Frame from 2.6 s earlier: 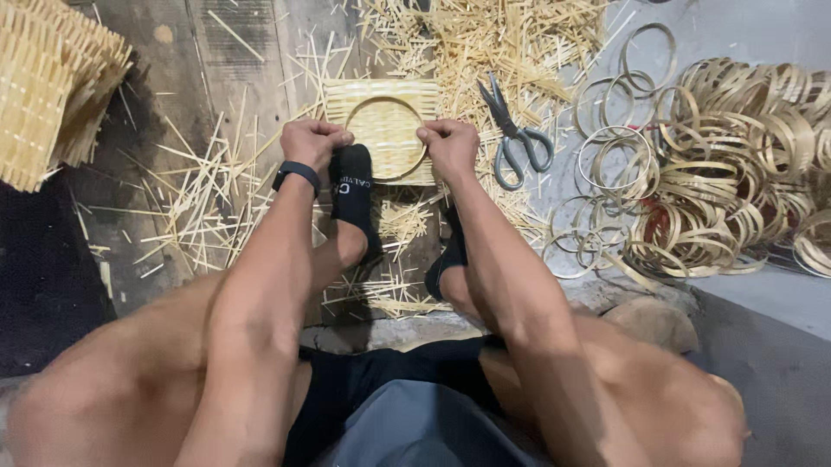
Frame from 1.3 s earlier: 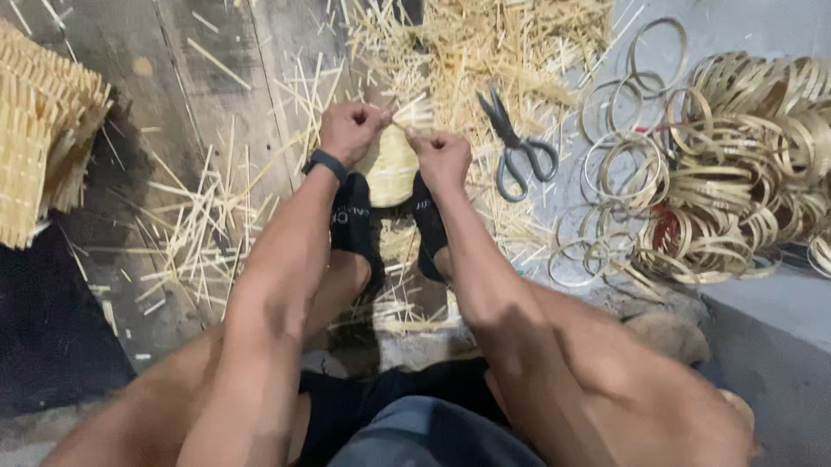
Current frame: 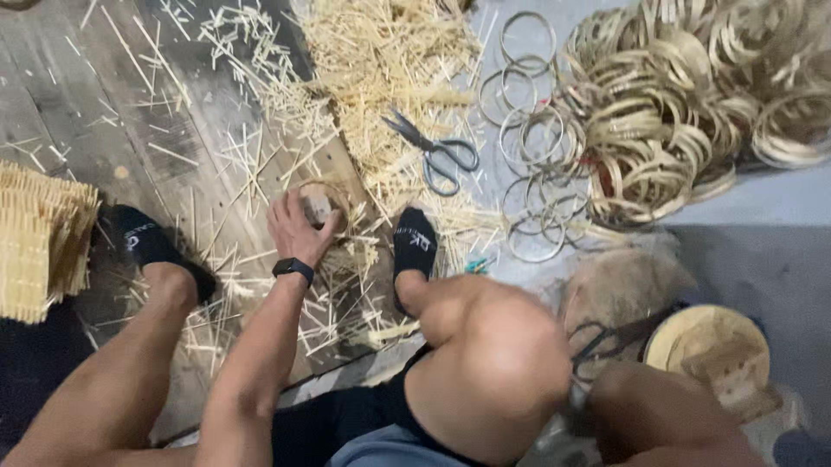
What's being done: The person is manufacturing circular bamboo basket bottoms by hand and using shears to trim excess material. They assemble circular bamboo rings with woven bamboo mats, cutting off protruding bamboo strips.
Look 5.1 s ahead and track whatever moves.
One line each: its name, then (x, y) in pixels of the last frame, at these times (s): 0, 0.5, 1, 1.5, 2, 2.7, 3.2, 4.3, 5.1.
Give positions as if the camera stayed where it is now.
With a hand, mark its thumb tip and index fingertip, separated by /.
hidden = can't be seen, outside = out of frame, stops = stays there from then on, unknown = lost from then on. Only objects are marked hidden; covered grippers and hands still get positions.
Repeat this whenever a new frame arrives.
large metal shears: (430, 148) (430, 148) (432, 167) (387, 179) (391, 195) (389, 183) (381, 183) (386, 184) (388, 187)
round wooden mold with block handle: (318, 208) (315, 187) (319, 186) (321, 186) (323, 190) (329, 192) (329, 192) (320, 193) (322, 194)
left hand: (330, 213)/(302, 187) (328, 189)/(304, 161) (335, 212)/(334, 178) (343, 204)/(320, 171) (344, 199)/(310, 172) (341, 211)/(310, 174) (329, 216)/(327, 177) (336, 206)/(298, 173) (346, 204)/(318, 175)
right hand: (427, 413)/(392, 393) (425, 255)/(392, 238) (452, 189)/(456, 168) (392, 190)/(407, 171) (376, 207)/(398, 229) (401, 192)/(415, 176) (395, 190)/(406, 167) (398, 186)/(412, 170) (399, 191)/(412, 174)

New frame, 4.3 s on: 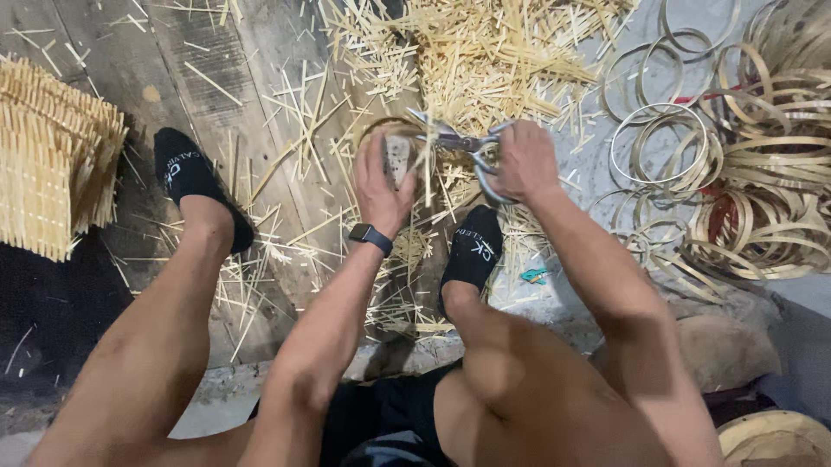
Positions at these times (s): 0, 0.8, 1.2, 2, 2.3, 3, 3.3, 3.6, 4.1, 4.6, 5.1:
large metal shears: (467, 145) (470, 150) (497, 138) (531, 160) (527, 142) (485, 113) (496, 121) stops
round wooden mold with block handle: (393, 156) (396, 158) (395, 157) (404, 161) (407, 171) (421, 168) (424, 175) (412, 149) (407, 157) (419, 167) (446, 182)
woven bamboo mat: hidden hidden hidden hidden hidden hidden hidden hidden hidden (395, 147) (272, 21)
thin bamboo ring: hidden hidden hidden (402, 155) (405, 158) (419, 157) (422, 160) (410, 151) (400, 154) (395, 147) (272, 21)
heap of bamboo offcuts: (509, 54) (509, 54) (509, 54) (509, 54) (520, 38) outside stops
left hand: (409, 173)/(372, 127) (421, 174)/(396, 133) (414, 184)/(413, 142) (380, 129)/(370, 125) (381, 146)/(380, 141) (396, 147)/(398, 129) (401, 144)/(402, 127) (376, 151)/(384, 143) (379, 174)/(383, 173) (366, 130)/(368, 129) (269, 108)/(277, 117)
right hand: (484, 157)/(507, 140) (484, 164)/(506, 146) (503, 167)/(521, 160) (534, 160)/(548, 154) (541, 142)/(554, 138) (469, 151)/(485, 118) (450, 151)/(448, 140) (448, 165)/(444, 169) (447, 159)/(442, 168) (420, 189)/(423, 163) (456, 190)/(451, 182)

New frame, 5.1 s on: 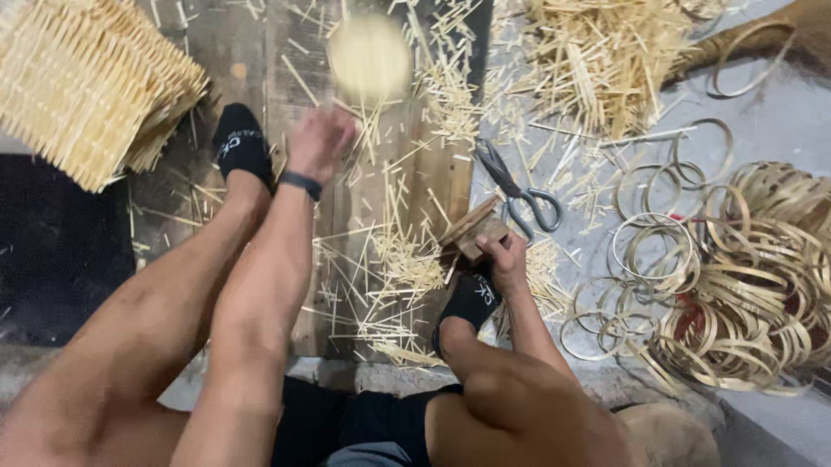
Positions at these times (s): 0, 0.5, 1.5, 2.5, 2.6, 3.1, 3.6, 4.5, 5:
round wooden mold with block handle: (475, 230) (548, 242) (656, 403) hidden hidden hidden (515, 240) (402, 175) (399, 172)
woven bamboo mat: hidden hidden hidden hidden hidden hidden (64, 102) (82, 74) (89, 66)
left hand: (337, 123)/(339, 132) (305, 197)/(299, 186) (71, 461)/(68, 451) (130, 376)/(130, 371) (138, 364)/(131, 355) (142, 367)/(136, 356) (75, 221)/(60, 212) (74, 121)/(59, 128) (72, 110)/(58, 120)
right hand: (484, 239)/(478, 232) (547, 260)/(550, 248) (648, 408)/(652, 393) (639, 415)/(638, 400) (638, 418)/(638, 402) (637, 431)/(642, 414) (499, 267)/(506, 245) (425, 201)/(426, 195) (428, 217)/(427, 211)

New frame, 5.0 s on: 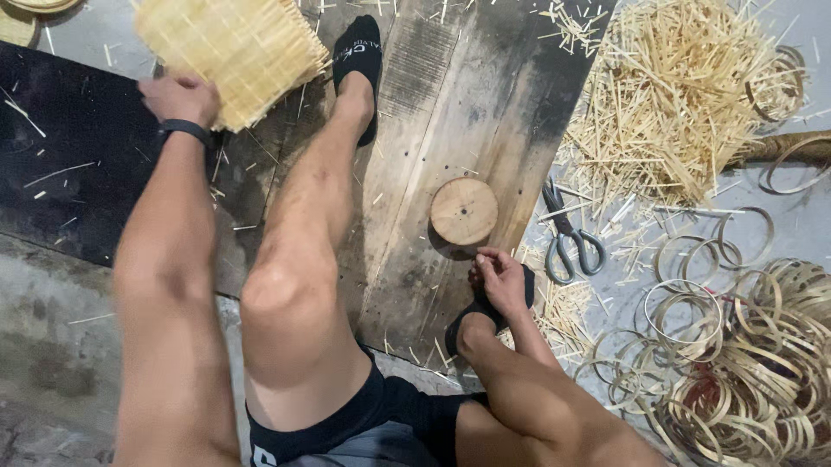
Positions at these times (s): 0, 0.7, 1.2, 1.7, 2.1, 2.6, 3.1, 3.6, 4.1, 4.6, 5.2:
woven bamboo mat: (234, 49) (463, 203) (465, 211) (468, 214) (486, 224) stops
thin bamboo ring: (683, 311) (683, 311) (683, 311) (683, 311) (604, 303) (493, 297) (492, 303) (531, 258) (514, 199) (463, 220) (463, 221)
left hand: (197, 79)/(181, 84) (421, 200)/(416, 188) (420, 214)/(413, 200) (429, 219)/(415, 199) (483, 214)/(480, 204) (533, 239)/(534, 248) (530, 221)/(506, 262) (557, 220)/(541, 237) (488, 179)/(488, 181) (442, 213)/(434, 206) (437, 215)/(431, 205)
right hand: (480, 258)/(479, 253) (501, 238)/(500, 226) (490, 234)/(493, 229) (642, 295)/(657, 294) (608, 303)/(612, 306) (546, 271)/(551, 261) (520, 270)/(531, 259) (628, 250)/(599, 277) (566, 232)/(567, 225) (508, 232)/(517, 228) (504, 234)/(512, 233)

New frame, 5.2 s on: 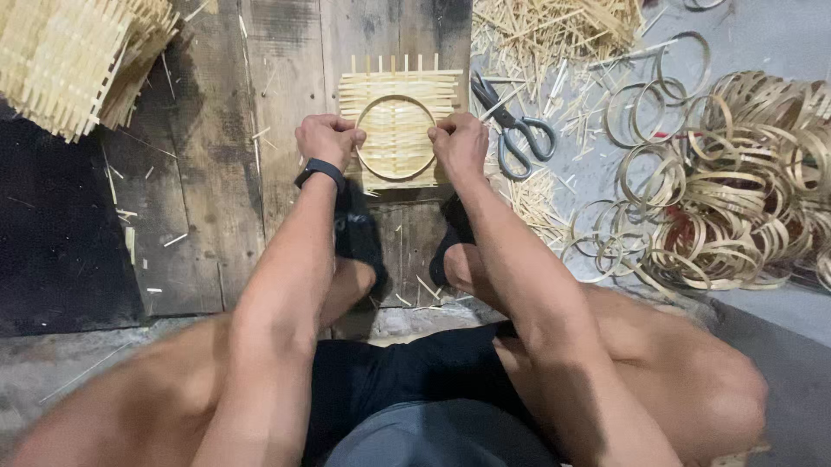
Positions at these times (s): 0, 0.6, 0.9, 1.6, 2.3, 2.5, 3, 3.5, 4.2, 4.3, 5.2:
large metal shears: (509, 125) (509, 125) (509, 125) (509, 125) (509, 125) (509, 125) (509, 125) (509, 125) (509, 125) (509, 125) (501, 140)
woven bamboo mat: (397, 127) (397, 127) (397, 127) (421, 120) (419, 129) (417, 134) (417, 131) (404, 136) (399, 136) (406, 137) (410, 65)
left hand: (359, 136)/(349, 128) (363, 122)/(353, 119) (366, 130)/(357, 123) (402, 102)/(399, 91) (401, 92)/(403, 92) (400, 94)/(398, 93) (401, 91)/(393, 92) (368, 117)/(359, 116) (370, 116)/(357, 92) (383, 122)/(377, 98) (410, 126)/(399, 82)
right hand: (432, 130)/(440, 126) (441, 130)/(451, 125) (437, 131)/(443, 126) (400, 161)/(399, 185) (403, 167)/(400, 183) (403, 170)/(404, 182) (430, 107)/(436, 118) (385, 93)/(396, 94) (473, 76)/(479, 67) (559, 88)/(564, 89) (490, 176)/(509, 168)

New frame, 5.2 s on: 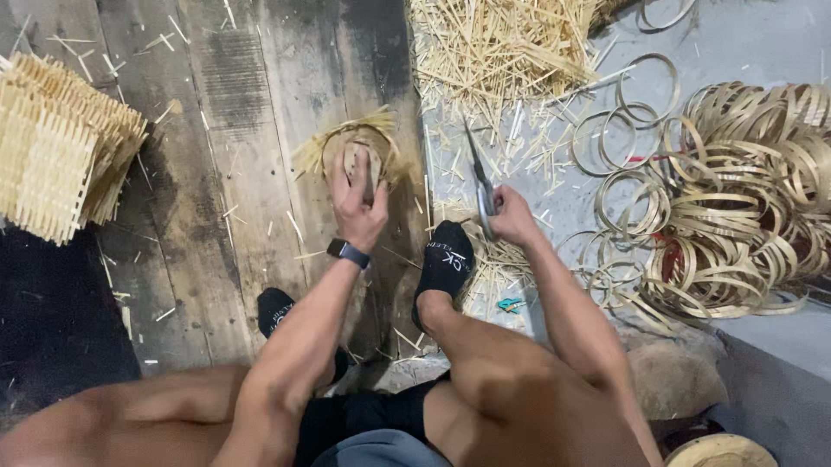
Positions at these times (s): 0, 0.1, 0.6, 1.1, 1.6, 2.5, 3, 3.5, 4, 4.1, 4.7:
large metal shears: (482, 184) (482, 184) (453, 196) (459, 184) (453, 179) (451, 183) (459, 197) (462, 194) (451, 197) (456, 196) (448, 187)
woven bamboo mat: (353, 148) (364, 157) (382, 169) (392, 174) (394, 181) (385, 175) (387, 177) (389, 178) (390, 180) (391, 180) (385, 173)
left hand: (381, 189)/(362, 154) (383, 191)/(374, 154) (394, 201)/(375, 162) (406, 202)/(384, 167) (395, 207)/(395, 169) (389, 202)/(376, 162) (390, 204)/(380, 164) (388, 203)/(381, 165) (389, 205)/(383, 166) (389, 206)/(384, 167) (406, 199)/(369, 169)
right hand: (477, 220)/(496, 209) (466, 218)/(489, 216) (442, 212)/(464, 213) (475, 199)/(489, 187) (464, 197)/(486, 180) (461, 200)/(480, 182) (462, 215)/(485, 194) (468, 214)/(488, 199) (467, 214)/(482, 196) (470, 214)/(487, 196) (465, 203)/(479, 189)

